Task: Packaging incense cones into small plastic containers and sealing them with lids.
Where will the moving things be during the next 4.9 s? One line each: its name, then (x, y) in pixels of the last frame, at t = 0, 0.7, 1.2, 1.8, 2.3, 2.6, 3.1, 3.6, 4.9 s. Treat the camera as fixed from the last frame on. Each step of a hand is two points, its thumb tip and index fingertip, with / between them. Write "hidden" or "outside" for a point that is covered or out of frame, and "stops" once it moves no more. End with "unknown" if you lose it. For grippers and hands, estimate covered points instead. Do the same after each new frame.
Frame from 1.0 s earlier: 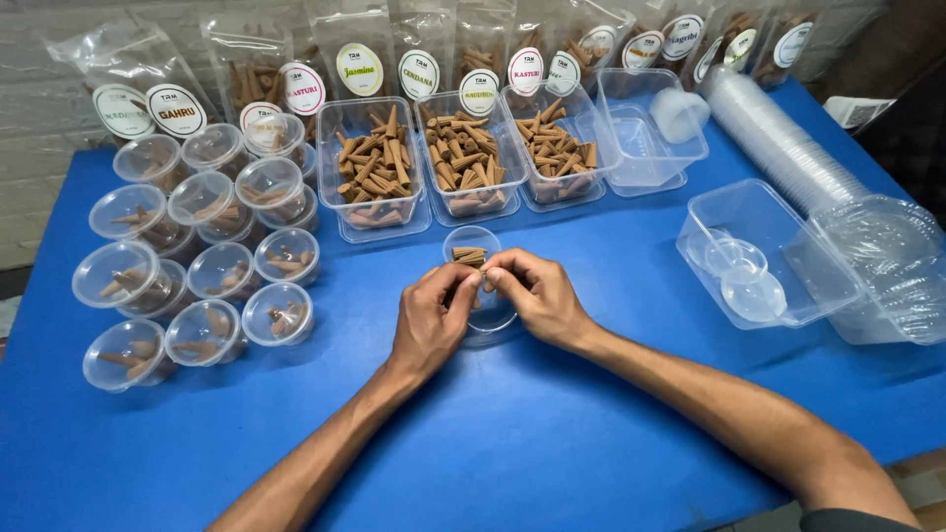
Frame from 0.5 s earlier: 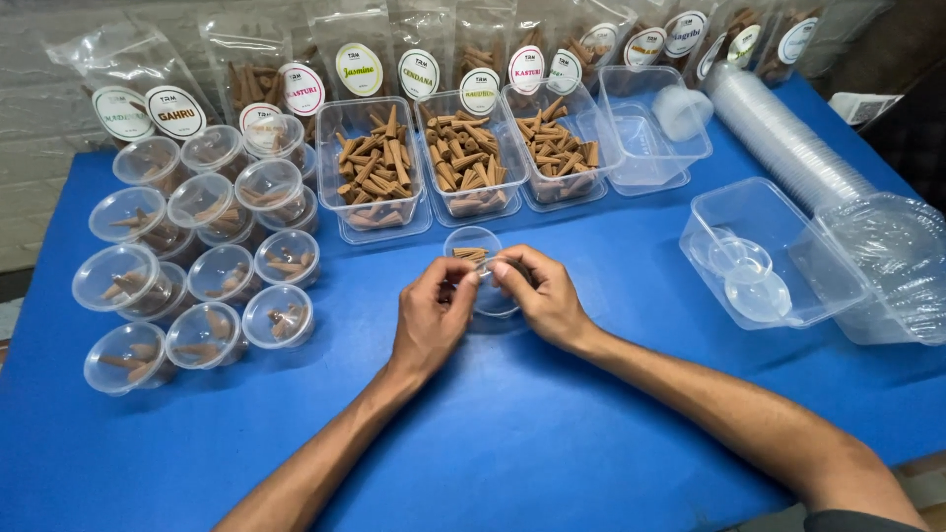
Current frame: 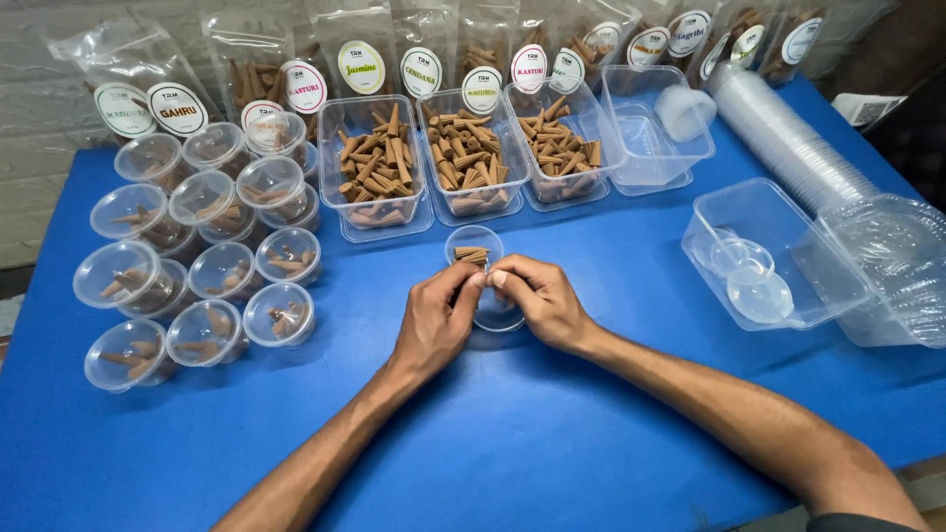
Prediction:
round clear plastic lid: (495, 301) (494, 301) (492, 286) (496, 298) (493, 298) (492, 301) (492, 300) (484, 282) (520, 214)
left hand: (482, 277)/(488, 283) (485, 280)/(490, 292) (469, 271)/(478, 277) (477, 277)/(485, 290) (479, 278)/(484, 279) (476, 273)/(486, 296) (478, 276)/(485, 286) (459, 267)/(471, 272) (488, 285)/(451, 214)
right hand: (494, 273)/(483, 285) (495, 275)/(488, 276) (498, 263)/(487, 267) (499, 268)/(496, 293) (502, 268)/(494, 283) (501, 267)/(498, 292) (504, 269)/(502, 297) (495, 270)/(495, 291) (526, 223)/(526, 207)

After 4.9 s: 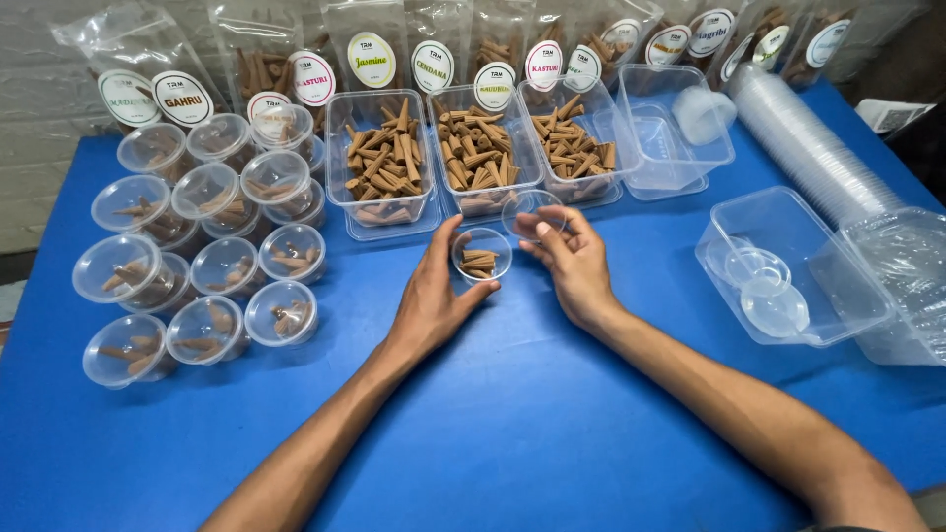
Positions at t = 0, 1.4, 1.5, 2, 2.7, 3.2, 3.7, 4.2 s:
small clear plastic cup with incense cones: (480, 259) (483, 276) (484, 277) (484, 270) (488, 267) (487, 269) (497, 285) (495, 285)
round clear plastic lid: (532, 216) (490, 267) (491, 268) (487, 260) (489, 258) (487, 265) (497, 282) (495, 280)
left hand: (498, 288)/(461, 215) (497, 298)/(474, 251) (495, 298)/(474, 251) (492, 291)/(467, 243) (484, 275)/(463, 242) (475, 277)/(466, 232) (481, 285)/(489, 241) (472, 276)/(490, 244)
right hand: (538, 225)/(539, 209) (502, 274)/(487, 259) (505, 277)/(489, 259) (499, 287)/(485, 253) (500, 276)/(493, 234) (512, 262)/(495, 242) (513, 257)/(506, 258) (508, 254)/(501, 245)

